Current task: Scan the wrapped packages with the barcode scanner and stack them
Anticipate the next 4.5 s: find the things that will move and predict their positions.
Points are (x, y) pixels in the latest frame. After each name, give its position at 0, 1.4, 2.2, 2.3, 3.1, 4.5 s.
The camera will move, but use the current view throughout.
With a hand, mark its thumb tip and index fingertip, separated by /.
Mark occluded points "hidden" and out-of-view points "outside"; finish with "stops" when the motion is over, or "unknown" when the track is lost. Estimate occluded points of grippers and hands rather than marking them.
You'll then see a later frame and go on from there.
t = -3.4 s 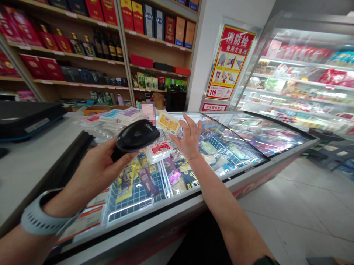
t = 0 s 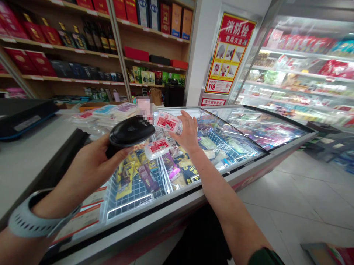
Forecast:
black barcode scanner: (131, 132) (134, 135) (128, 135) (129, 136) (134, 138) (142, 139)
red-label wrapped package: (167, 123) (189, 122) (189, 124) (189, 124) (189, 124) hidden
red-label wrapped package: (159, 146) (159, 146) (159, 146) (159, 146) (159, 144) (169, 121)
right hand: (168, 130)/(176, 118) (187, 125)/(196, 122) (166, 144)/(166, 130) (165, 152)/(162, 135) (165, 150)/(164, 137) (170, 127)/(178, 116)

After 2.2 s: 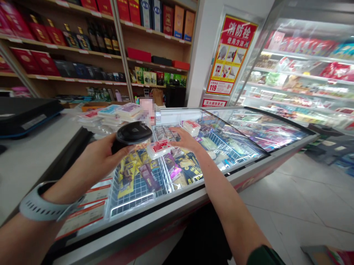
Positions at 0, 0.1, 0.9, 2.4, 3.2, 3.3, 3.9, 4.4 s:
black barcode scanner: (133, 135) (133, 135) (138, 137) (146, 139) (140, 137) stops
red-label wrapped package: (160, 146) (162, 145) (162, 144) (173, 121) (193, 122) stops
right hand: (168, 143)/(168, 130) (167, 152)/(165, 135) (167, 150)/(166, 137) (173, 127)/(181, 116) (192, 126)/(202, 124) (192, 127)/(202, 124) (169, 140)/(169, 127) (166, 153)/(161, 137)

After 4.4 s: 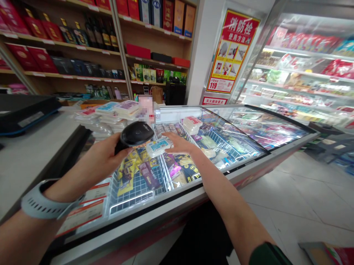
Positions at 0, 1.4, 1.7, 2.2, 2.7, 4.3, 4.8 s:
black barcode scanner: (136, 134) (141, 134) (142, 135) (142, 135) (138, 134) (138, 134) (144, 136)
blue-label wrapped package: (159, 145) (171, 119) (170, 120) (171, 119) (195, 119) (194, 118) hidden
blue-label wrapped package: hidden (159, 148) (159, 148) (159, 148) (159, 148) (169, 128) (176, 117)
left hand: (132, 148)/(130, 143) (136, 149)/(136, 140) (137, 150)/(136, 140) (140, 150)/(139, 141) (135, 147)/(132, 143) (136, 148)/(133, 142) (140, 152)/(140, 142)
right hand: (166, 151)/(160, 135) (170, 128)/(179, 117) (170, 128)/(179, 117) (171, 127)/(180, 116) (195, 121)/(205, 118) (170, 136)/(176, 123) (174, 124)/(184, 115)

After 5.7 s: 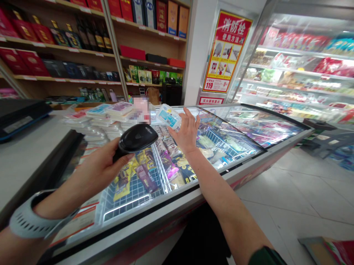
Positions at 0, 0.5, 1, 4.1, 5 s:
black barcode scanner: (137, 138) (138, 138) (137, 138) hidden (126, 130)
blue-label wrapped package: (169, 117) (169, 117) (193, 114) (189, 118) (189, 118)
purple-label wrapped package: hidden hidden hidden (140, 102) (159, 150)
right hand: (169, 125)/(178, 115) (169, 125)/(178, 115) (192, 120)/(202, 116) (136, 114)/(148, 97) (165, 154)/(162, 133)

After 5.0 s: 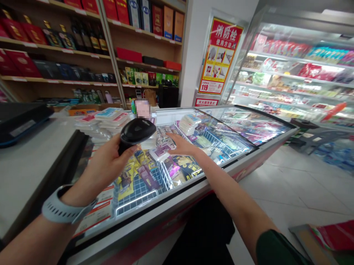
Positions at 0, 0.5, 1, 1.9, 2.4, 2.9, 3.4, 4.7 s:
black barcode scanner: (137, 131) (139, 133) (145, 138) (147, 139) (149, 139) (149, 139) (148, 140) (143, 137)
purple-label wrapped package: (163, 149) (165, 150) (178, 129) (173, 124) (174, 124) (174, 124) (189, 115) (195, 116)
left hand: (137, 146)/(135, 136) (139, 148)/(136, 139) (145, 152)/(142, 144) unknown
right hand: (169, 153)/(166, 134) (173, 155)/(167, 143) (179, 137)/(183, 124) (175, 135)/(181, 123) (176, 134)/(181, 123) (176, 134)/(181, 123) (189, 125)/(199, 116) unknown

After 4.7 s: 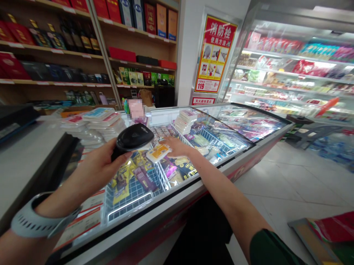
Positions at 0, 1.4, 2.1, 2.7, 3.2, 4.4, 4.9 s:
black barcode scanner: (134, 137) (141, 142) (142, 142) (144, 144) (144, 144) (122, 130) (100, 120)
yellow-label wrapped package: hidden (171, 129) (171, 128) (171, 128) (170, 128) (188, 111) (188, 111)
left hand: (132, 153)/(130, 147) (140, 157)/(137, 149) (140, 158)/(137, 150) (142, 159)/(139, 154) (142, 160)/(137, 156) (123, 146)/(120, 140) (104, 136)/(101, 130)

